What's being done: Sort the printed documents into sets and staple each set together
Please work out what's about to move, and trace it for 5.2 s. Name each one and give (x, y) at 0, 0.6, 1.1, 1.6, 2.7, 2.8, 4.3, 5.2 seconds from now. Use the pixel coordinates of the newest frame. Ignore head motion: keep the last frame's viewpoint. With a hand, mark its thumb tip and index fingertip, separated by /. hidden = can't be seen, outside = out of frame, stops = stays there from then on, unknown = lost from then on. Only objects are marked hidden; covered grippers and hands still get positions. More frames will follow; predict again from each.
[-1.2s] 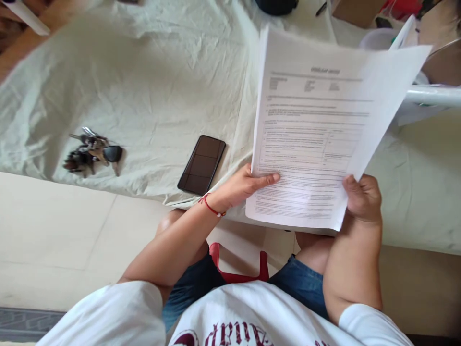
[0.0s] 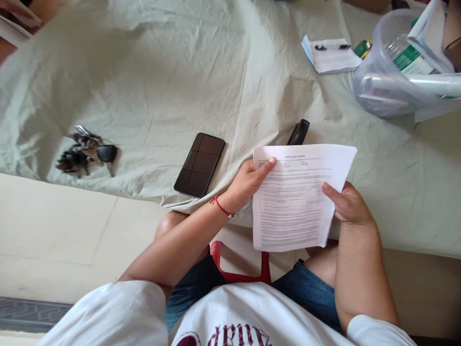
stack of printed documents: (297, 196) (287, 219) (288, 219) (285, 217) (282, 217) (282, 217) (286, 216) (295, 212)
printed form sheet with dense text: (297, 195) (288, 219) (289, 219) (286, 216) (283, 216) (283, 216) (288, 215) (297, 212)
left hand: (277, 154)/(278, 167) (296, 175)/(292, 182) unknown
right hand: (321, 183)/(312, 178) (299, 162)/(289, 156) (283, 173)/(267, 169) (284, 167)/(285, 178) (304, 163)/(303, 169) (305, 162)/(304, 167) (304, 158)/(289, 140) unknown

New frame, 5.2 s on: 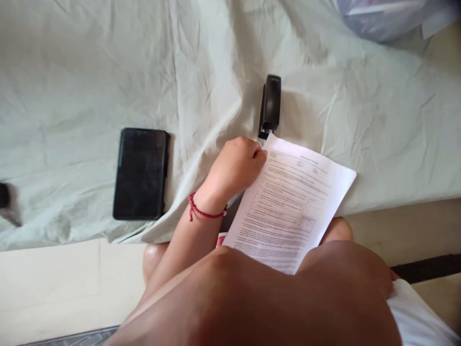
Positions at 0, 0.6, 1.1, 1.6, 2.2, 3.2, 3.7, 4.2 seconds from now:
stack of printed documents: (287, 207) (281, 202) (242, 189) (245, 159) (248, 136) (232, 134) (248, 138) (227, 141)
printed form sheet with dense text: (290, 206) (280, 202) (239, 189) (243, 155) (249, 128) (312, 103) (365, 62) (313, 99)
left hand: (258, 154)/(249, 165) (253, 155)/(242, 168) (194, 127)/(187, 156) (153, 95)/(159, 126) (187, 110)/(200, 119) (213, 107)/(217, 121) (201, 109)/(209, 120) (203, 109)/(206, 118)

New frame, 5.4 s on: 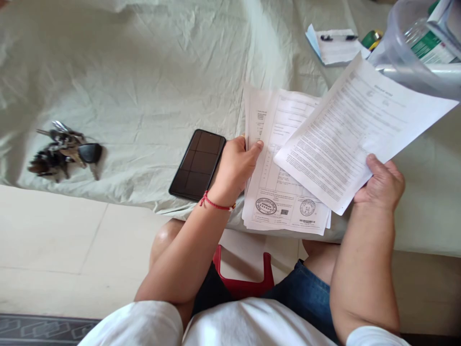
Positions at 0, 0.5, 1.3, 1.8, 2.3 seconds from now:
printed form sheet with dense text: (357, 133) (354, 131) (348, 128) (349, 126) (330, 148)
left hand: (262, 141)/(263, 145) (217, 158)/(184, 121) (209, 165)/(196, 135) (215, 157)/(200, 128) (249, 167)/(248, 172)
right hand: (366, 155)/(374, 146) (363, 152)/(370, 145) (356, 150)/(363, 142) (357, 150)/(363, 144) (349, 157)/(352, 149)

